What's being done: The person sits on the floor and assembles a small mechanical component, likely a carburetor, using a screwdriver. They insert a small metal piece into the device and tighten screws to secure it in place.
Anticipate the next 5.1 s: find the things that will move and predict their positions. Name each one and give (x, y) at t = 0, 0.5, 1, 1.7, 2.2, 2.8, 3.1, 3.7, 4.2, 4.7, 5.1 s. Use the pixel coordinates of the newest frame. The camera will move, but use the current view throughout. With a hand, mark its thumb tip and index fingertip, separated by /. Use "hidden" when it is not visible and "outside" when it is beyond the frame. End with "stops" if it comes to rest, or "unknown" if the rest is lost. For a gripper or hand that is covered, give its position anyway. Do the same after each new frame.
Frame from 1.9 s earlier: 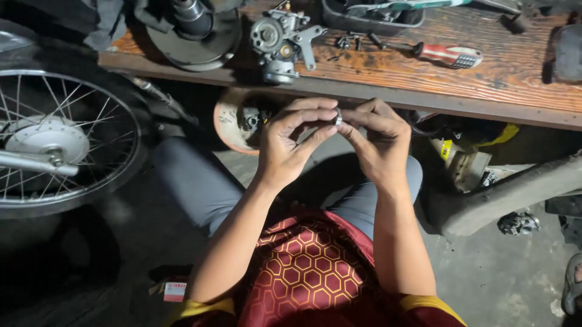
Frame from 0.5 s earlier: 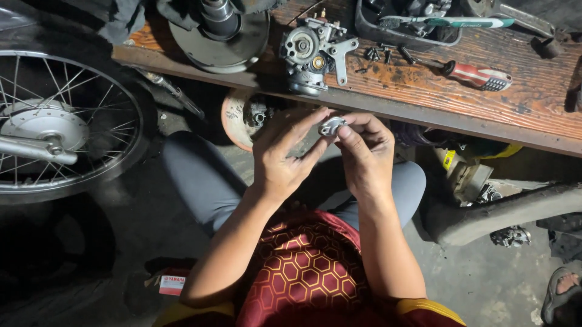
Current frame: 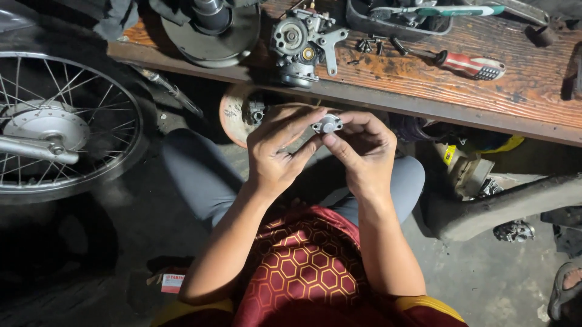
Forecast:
small metal flanged cover: (327, 124) (330, 130) (333, 132) (318, 131) (312, 112) (319, 67) (318, 54) (316, 53) (316, 51) (308, 57) (316, 52)
left hand: (327, 135)/(322, 112) (330, 139)/(326, 115) (333, 132)/(328, 114) (313, 127)/(323, 113) (309, 111)/(308, 85) (312, 73)/(304, 47) (313, 61)/(306, 39) (314, 58)/(306, 37) (303, 83)/(266, 55) (309, 81)/(267, 28) (305, 65)/(267, 29)
right hand: (323, 138)/(335, 120) (333, 140)/(343, 114) (327, 139)/(341, 124) (311, 149)/(325, 130) (310, 122)/(317, 110) (318, 74)/(323, 67) (318, 67)/(329, 60) (316, 64)/(324, 58) (315, 63)/(323, 56) (307, 67)/(314, 59) (315, 63)/(325, 55)

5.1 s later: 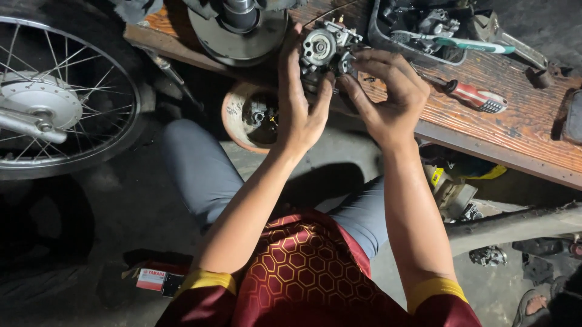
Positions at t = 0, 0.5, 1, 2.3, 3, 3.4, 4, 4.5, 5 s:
small metal flanged cover: (346, 64) (347, 64) (352, 73) (358, 80) (359, 78) (359, 77) (350, 73) (344, 72) (340, 71)
left hand: (328, 74)/(298, 34) (323, 72)/(299, 33) (329, 79)/(313, 39) (329, 73)/(316, 37) (331, 77)/(318, 36) (334, 75)/(317, 36) (329, 74)/(309, 37) (341, 82)/(307, 33) (335, 79)/(309, 37)
right hand: (343, 74)/(354, 69) (345, 76)/(354, 70) (350, 85)/(363, 84) (353, 93)/(365, 89) (354, 91)/(366, 87) (353, 91)/(366, 87) (349, 84)/(360, 75) (345, 84)/(351, 76) (340, 82)/(345, 77)

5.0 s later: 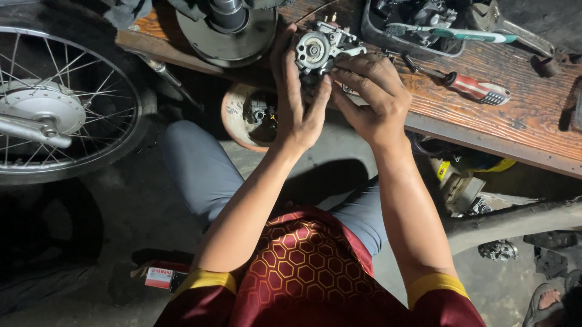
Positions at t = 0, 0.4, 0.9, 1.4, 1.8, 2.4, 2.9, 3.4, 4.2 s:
left hand: (324, 77)/(296, 36) (321, 74)/(296, 35) (315, 73)/(296, 37) (315, 74)/(294, 35) (312, 74)/(293, 30) (313, 74)/(292, 27) (317, 74)/(294, 27) (322, 67)/(306, 33) (325, 65)/(306, 31)
right hand: (329, 80)/(334, 75) (326, 80)/(332, 74) (327, 82)/(324, 73) (337, 74)/(322, 69) (335, 75)/(326, 69) (332, 70)/(326, 57) (332, 63)/(324, 56) (326, 69)/(327, 58) (336, 75)/(346, 59)

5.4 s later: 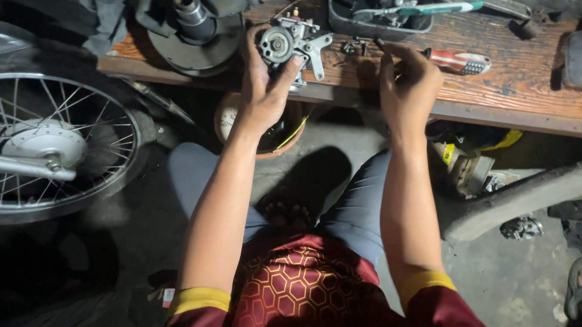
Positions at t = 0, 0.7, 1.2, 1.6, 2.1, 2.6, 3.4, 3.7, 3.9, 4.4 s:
silver carburetor body: (287, 48) (286, 48) (285, 47) (285, 46) (286, 47) (288, 49) (288, 50) (291, 51) (295, 51) (298, 54)
red flag-pattern screwdriver: (450, 60) (450, 60) (450, 60) (450, 60) (450, 60) (450, 60) (450, 60) (450, 60) (446, 61) (465, 77)
small dark screw: (340, 64) (340, 64) (340, 64) (340, 64) (325, 63) (305, 63) hidden hidden hidden hidden
left hand: (296, 58)/(274, 28) (293, 58)/(269, 27) (293, 56)/(268, 24) (293, 57)/(269, 27) (294, 61)/(253, 23) (296, 66)/(253, 29) (297, 62)/(272, 32) (300, 66)/(263, 28) (303, 66)/(268, 28) (305, 67)/(283, 37)
right hand: (390, 59)/(382, 50) (344, 94)/(343, 91) (345, 90)/(343, 88) (362, 64)/(358, 61) (350, 65)/(345, 59) (313, 66)/(316, 66) (308, 67)/(315, 71) (457, 56)/(452, 37) (449, 75)/(458, 49) (460, 89)/(478, 73)

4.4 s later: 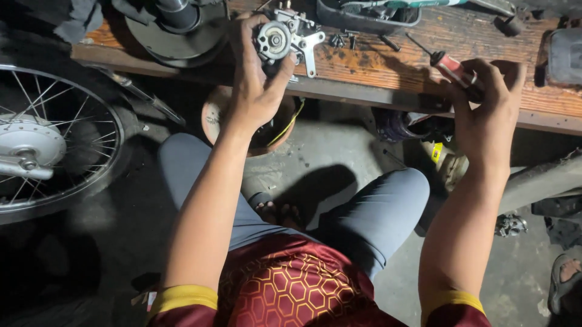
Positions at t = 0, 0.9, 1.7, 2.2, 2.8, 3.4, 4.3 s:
silver carburetor body: (283, 43) (287, 46) (290, 46) (292, 47) (294, 47) stops
red flag-pattern screwdriver: (452, 70) (363, 113) (363, 111) (367, 102) stops
left hand: (290, 57)/(267, 25) (295, 61)/(273, 28) (298, 62)/(279, 31) (300, 63)/(281, 32) stops
right hand: (447, 83)/(465, 65) (358, 123)/(371, 107) (362, 121)/(371, 107) (363, 109)/(387, 93) (383, 121)/(409, 68) (387, 119)/(416, 110) (371, 109)/(402, 95)

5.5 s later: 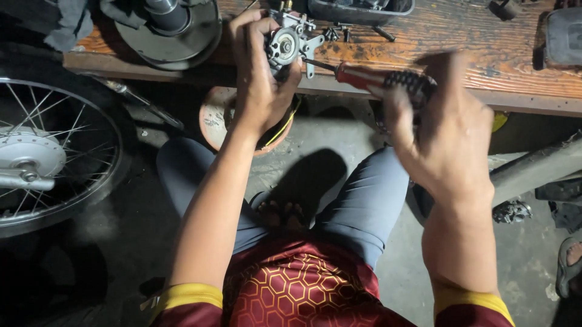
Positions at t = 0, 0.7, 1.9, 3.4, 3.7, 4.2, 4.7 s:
silver carburetor body: (289, 44) (289, 43) (290, 43) (291, 42) (297, 46) stops
red flag-pattern screwdriver: (371, 81) (357, 89) (360, 91) (373, 82) (370, 93) (376, 91) (375, 94)
left hand: (297, 57)/(275, 29) (298, 59)/(275, 28) (298, 62)/(276, 29) (299, 56)/(278, 29) (302, 65)/(292, 32) (307, 61)/(300, 29) (305, 62)/(297, 28)
right hand: (397, 89)/(426, 69) (364, 109)/(400, 88) (367, 113)/(389, 91) (393, 94)/(421, 68) (382, 122)/(403, 87) (402, 102)/(407, 94) (392, 106)/(398, 96)

